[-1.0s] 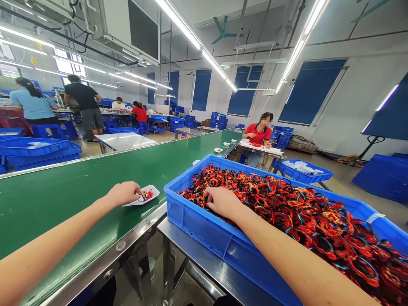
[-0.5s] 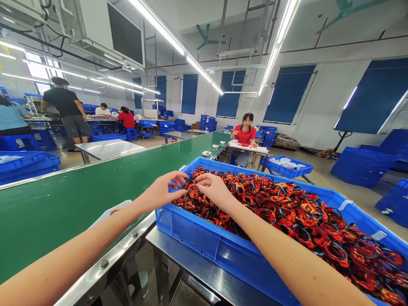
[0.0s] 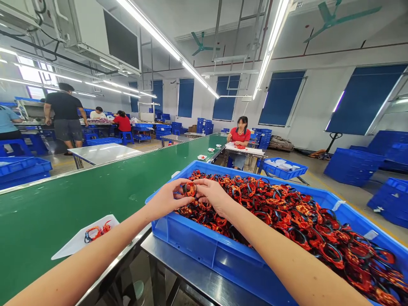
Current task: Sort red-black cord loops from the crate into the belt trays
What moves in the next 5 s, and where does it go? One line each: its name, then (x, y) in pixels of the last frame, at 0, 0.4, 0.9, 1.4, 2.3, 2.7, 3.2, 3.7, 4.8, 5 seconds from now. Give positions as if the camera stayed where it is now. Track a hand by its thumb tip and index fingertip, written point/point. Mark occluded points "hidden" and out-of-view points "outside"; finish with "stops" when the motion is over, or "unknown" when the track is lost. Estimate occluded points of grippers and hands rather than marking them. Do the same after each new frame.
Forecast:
red-black cord loop: (186, 190) (180, 192) (177, 194) (171, 191) (171, 193) (135, 184) (114, 214) stops
red-black cord loop: hidden hidden hidden hidden hidden hidden (190, 198) (182, 191) (186, 189) (186, 187)
left hand: (193, 199)/(193, 184) (193, 201)/(190, 194) (193, 202)/(190, 195) (191, 197)/(187, 186) (192, 198)/(189, 188) (151, 186)/(147, 184) (148, 195)/(146, 193) (188, 199)/(190, 184) (186, 191)/(189, 187) (185, 189)/(188, 187)
right hand: (194, 185)/(192, 184) (187, 189)/(187, 187) (187, 188)/(187, 189) (191, 189)/(184, 187) (193, 186)/(186, 183) (191, 203)/(181, 199) (188, 204)/(184, 194) (188, 191)/(184, 187) (192, 187)/(187, 186) (192, 186)/(188, 186)

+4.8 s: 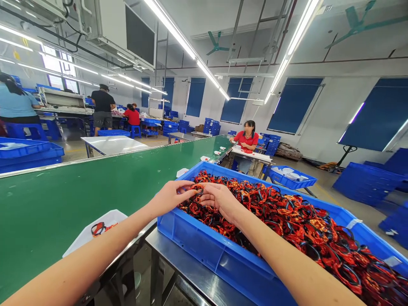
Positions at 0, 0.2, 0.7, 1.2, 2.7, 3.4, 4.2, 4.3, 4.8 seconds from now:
red-black cord loop: (197, 189) (197, 187) (195, 186) (194, 184) (118, 209) stops
left hand: (197, 191)/(198, 187) (196, 188)/(198, 186) (194, 178)/(192, 191) (192, 174)/(194, 191) (190, 191)/(192, 176) (196, 201)/(197, 187) (196, 200)/(194, 186) stops
right hand: (203, 187)/(197, 185) (203, 186)/(198, 185) (201, 186)/(199, 192) (200, 188)/(197, 193) (197, 192)/(197, 186) (197, 191)/(195, 189) (194, 193)/(194, 196) (194, 196)/(193, 198) (195, 217)/(191, 217)

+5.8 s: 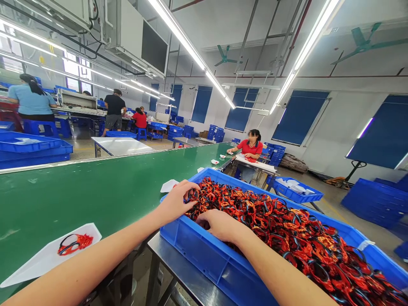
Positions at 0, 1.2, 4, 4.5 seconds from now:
red-black cord loop: hidden hidden (207, 202) (176, 202)
left hand: (196, 201)/(200, 193) (198, 205)/(199, 198) (216, 208)/(213, 204) (176, 211)/(171, 210)
right hand: (201, 234)/(196, 232) (204, 204)/(198, 204) (208, 203)/(206, 208) (211, 198)/(207, 196)

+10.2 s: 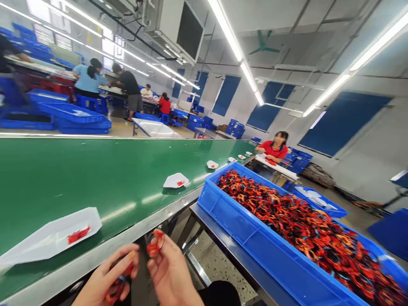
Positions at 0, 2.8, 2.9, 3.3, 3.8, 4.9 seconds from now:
red-black cord loop: hidden (104, 284) (120, 273) (131, 266) (138, 273) outside
right hand: (158, 240)/(155, 234) (106, 293)/(104, 286) (125, 274)/(118, 279) (137, 264)/(130, 267) (135, 276)/(132, 280) (103, 298)/(99, 300)

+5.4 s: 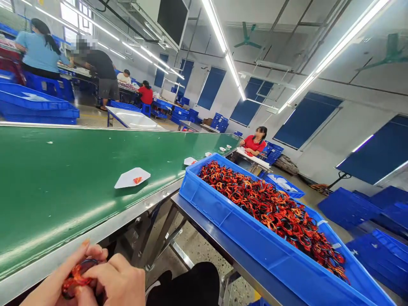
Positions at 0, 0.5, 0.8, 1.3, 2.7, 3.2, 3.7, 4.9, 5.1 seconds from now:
red-black cord loop: (80, 278) (125, 247) (118, 255) (115, 257) (29, 217) outside stops
right hand: (77, 299)/(76, 282) (128, 249)/(121, 255) (127, 252)/(121, 258) (129, 254)/(124, 259) (128, 268)/(124, 261) (179, 233)/(173, 228) (222, 192)/(225, 184) (55, 232)/(51, 211) (54, 230)/(55, 206)

